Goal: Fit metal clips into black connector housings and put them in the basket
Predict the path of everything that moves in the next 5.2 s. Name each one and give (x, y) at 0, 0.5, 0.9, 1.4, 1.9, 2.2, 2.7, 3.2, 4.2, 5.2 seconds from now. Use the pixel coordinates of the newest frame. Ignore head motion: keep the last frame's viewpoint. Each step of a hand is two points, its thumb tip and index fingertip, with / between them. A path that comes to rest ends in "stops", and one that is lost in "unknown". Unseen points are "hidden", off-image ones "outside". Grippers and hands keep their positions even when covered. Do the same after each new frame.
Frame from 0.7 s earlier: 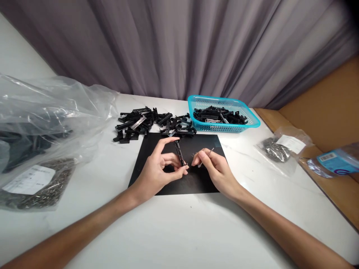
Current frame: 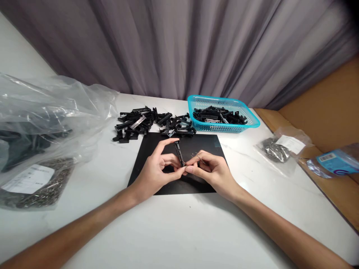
black connector housing: (180, 154) (181, 155) (181, 156) (190, 174) stops
thin metal pressing tool: hidden hidden (199, 164) (202, 155) hidden hidden hidden hidden (199, 162) hidden
left hand: (186, 169)/(180, 141) (188, 170)/(180, 142) (190, 171)/(182, 143) (192, 187)/(192, 161) (193, 189)/(188, 165) (194, 188)/(190, 165) stops
right hand: (186, 169)/(186, 168) (191, 162)/(189, 170) (190, 164)/(191, 170) (199, 155)/(198, 159) (193, 160)/(193, 163) (192, 162)/(191, 163) (194, 164)/(190, 165) (195, 168)/(189, 168) (193, 163)/(191, 164) (196, 167)/(190, 166)

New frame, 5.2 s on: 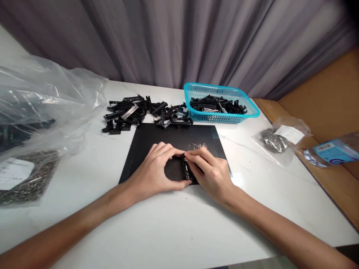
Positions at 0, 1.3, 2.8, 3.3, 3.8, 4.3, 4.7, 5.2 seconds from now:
black connector housing: (186, 167) (186, 169) (186, 168) (187, 168) (187, 169) (187, 168) (150, 120) (152, 127)
thin metal pressing tool: hidden (199, 151) (199, 150) (200, 151) (200, 150) (205, 146) (194, 153) (182, 161)
left hand: (188, 180)/(186, 157) (186, 181)/(188, 159) (188, 182)/(188, 158) (189, 182)/(189, 158) (189, 181)/(189, 160) (189, 183)/(190, 158) (158, 126)/(145, 114) (161, 134)/(146, 119)
right hand: (191, 159)/(185, 158) (184, 156)/(187, 150) (194, 149)/(197, 153) (194, 151)/(197, 154) (193, 152)/(194, 154) (198, 145)/(199, 151) (184, 155)/(175, 156) (178, 156)/(172, 154)

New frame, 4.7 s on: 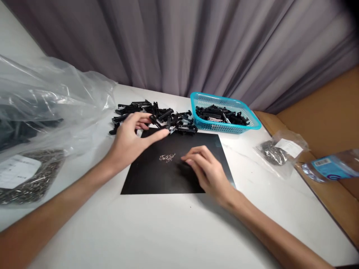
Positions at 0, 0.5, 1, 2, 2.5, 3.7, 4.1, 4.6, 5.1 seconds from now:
black connector housing: (160, 124) (161, 131) (166, 137) (182, 157) (183, 160) (182, 159) (182, 159) (180, 162) (182, 160)
thin metal pressing tool: (201, 159) (188, 166) (189, 168) hidden hidden (216, 169) (202, 168) (198, 172) hidden
left hand: (168, 131)/(156, 118) (169, 138)/(156, 123) (173, 146)/(163, 128) (181, 168)/(188, 143) (180, 170)/(190, 147) (186, 173)/(187, 147) (185, 173)/(187, 147) (182, 173)/(184, 149) (187, 173)/(185, 147)
right hand: (192, 160)/(183, 161) (184, 161)/(179, 159) (185, 163)/(181, 161) (191, 164)/(189, 167) (187, 173)/(184, 176) (213, 151)/(202, 175) (197, 166)/(192, 172) (196, 170)/(187, 176) (206, 153)/(197, 161)

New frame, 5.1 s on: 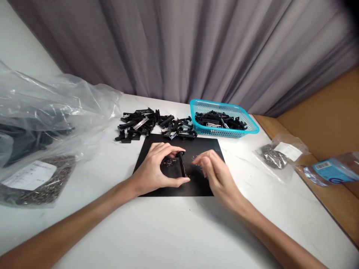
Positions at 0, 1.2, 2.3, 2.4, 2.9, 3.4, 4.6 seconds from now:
black connector housing: hidden hidden hidden hidden (163, 138) (164, 142) (184, 160)
thin metal pressing tool: hidden (245, 140) (193, 170) (193, 173) (193, 173) (197, 177) (204, 169)
left hand: (187, 177)/(185, 153) (174, 154)/(177, 139) (168, 148)/(169, 141) (166, 146)/(170, 142) (163, 142)/(164, 141) (174, 147)/(168, 145) (185, 178)/(193, 174)
right hand: (204, 158)/(196, 166) (243, 129)/(243, 126) (188, 172)/(184, 158) (188, 173)/(182, 161) (186, 173)/(182, 158) (190, 168)/(188, 170) (195, 166)/(193, 165)

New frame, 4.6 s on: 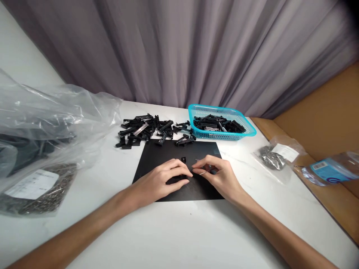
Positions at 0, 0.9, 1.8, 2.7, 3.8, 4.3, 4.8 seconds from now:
black connector housing: (184, 164) (187, 174) (190, 177) (188, 178) (188, 176) (188, 176) (184, 159)
thin metal pressing tool: (204, 173) (204, 170) (202, 175) (200, 180) (202, 162) (200, 164) (202, 167)
left hand: (186, 182)/(194, 178) (188, 189)/(191, 161) (193, 191)/(192, 163) (192, 190)/(191, 165) (190, 191)/(189, 166) (190, 191)/(189, 166) (190, 175)/(184, 147)
right hand: (195, 169)/(193, 169) (199, 165)/(197, 165) (196, 167)/(193, 169) (195, 170)/(190, 172) (202, 158)/(197, 163) (198, 160)/(191, 165) (199, 164)/(195, 169)

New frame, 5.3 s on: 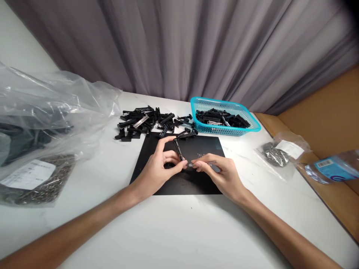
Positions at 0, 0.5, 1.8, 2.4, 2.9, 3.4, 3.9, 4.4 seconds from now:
black connector housing: (179, 149) (181, 152) (189, 169) stops
left hand: (187, 161)/(178, 138) (186, 165)/(180, 140) (192, 182)/(191, 158) stops
right hand: (197, 164)/(192, 168) (196, 165)/(192, 168) (198, 159)/(195, 160) (194, 159)/(192, 159) (193, 159)/(190, 160) (195, 157)/(192, 159) (193, 159)/(190, 160) (196, 160)/(193, 165)

